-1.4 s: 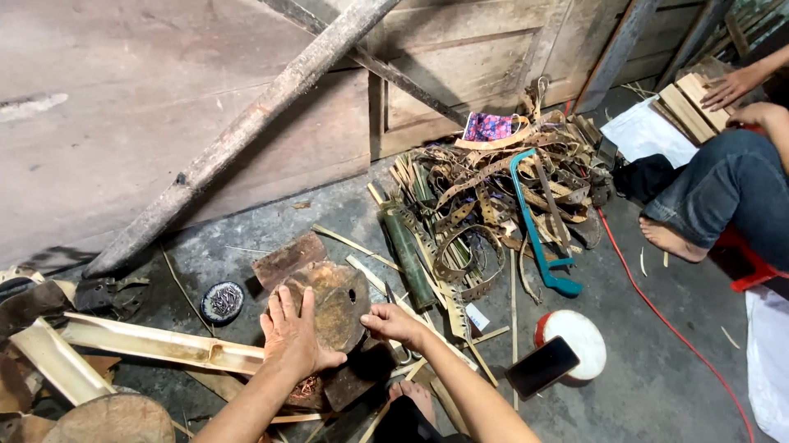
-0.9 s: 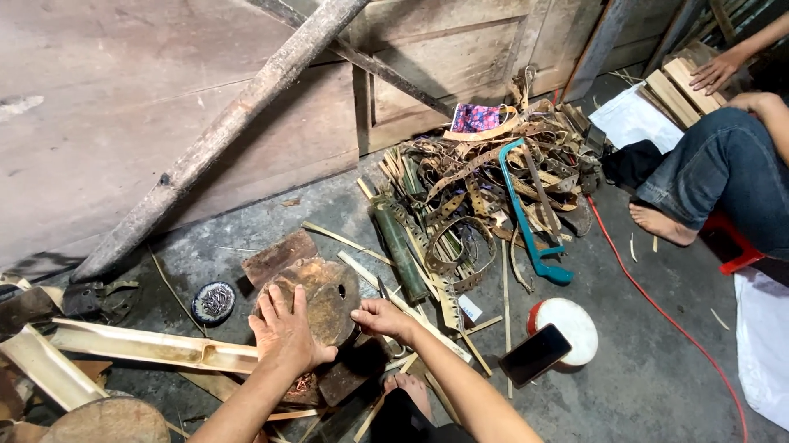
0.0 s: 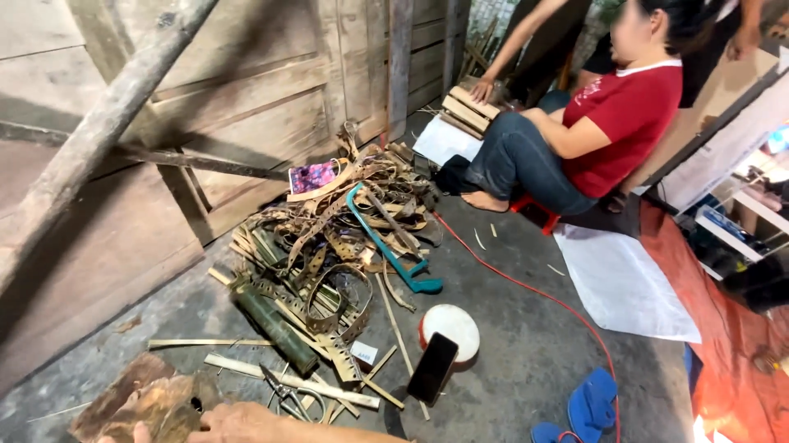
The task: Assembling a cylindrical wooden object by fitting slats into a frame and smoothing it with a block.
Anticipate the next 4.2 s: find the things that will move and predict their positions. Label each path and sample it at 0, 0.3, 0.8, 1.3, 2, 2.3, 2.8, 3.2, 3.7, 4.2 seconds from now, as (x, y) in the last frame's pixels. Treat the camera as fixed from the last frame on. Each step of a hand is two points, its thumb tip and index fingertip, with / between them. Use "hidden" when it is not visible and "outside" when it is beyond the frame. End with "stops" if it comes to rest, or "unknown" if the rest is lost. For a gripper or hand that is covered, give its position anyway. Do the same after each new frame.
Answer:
left hand: (161, 396)/(158, 396) (145, 430)/(146, 422) outside/(144, 427) outside/(142, 424) outside/(145, 417) outside/(148, 417) outside/(148, 418) stops
right hand: outside outside/(196, 442) outside/(200, 442) outside/(199, 442) (247, 427)/(249, 434) (234, 431)/(250, 432) (231, 430)/(249, 429) (232, 429)/(251, 428) (251, 423)/(251, 423) (176, 410)/(154, 394)

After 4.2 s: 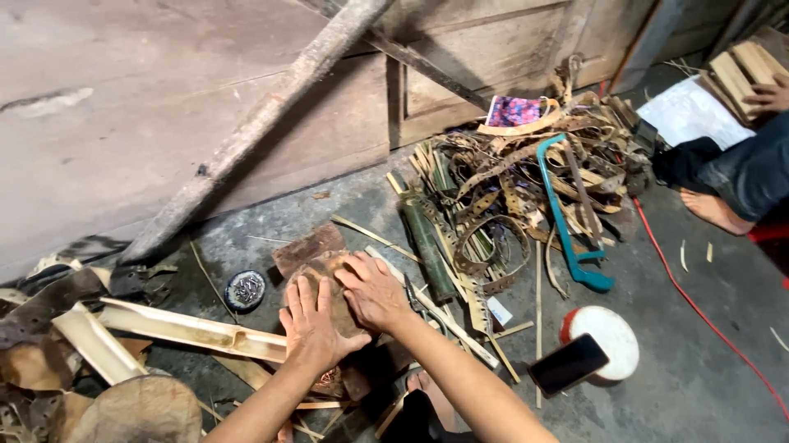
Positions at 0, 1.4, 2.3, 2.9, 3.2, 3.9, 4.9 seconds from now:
round brown hide-covered wooden drum: (330, 299) (327, 311) (329, 309) (331, 310) (332, 309) (337, 309) (341, 314)
left hand: (368, 340)/(321, 279) (291, 301)/(305, 271) (307, 288)/(306, 290) (313, 293)/(310, 291) (325, 299)/(306, 288) (322, 307)/(304, 285) (330, 311)/(307, 284)
right hand: (347, 291)/(336, 270) (348, 296)/(338, 278) (349, 296)/(338, 278) (349, 295)/(339, 277) (347, 294)/(338, 275) (359, 280)/(356, 260) (349, 277)/(339, 258)

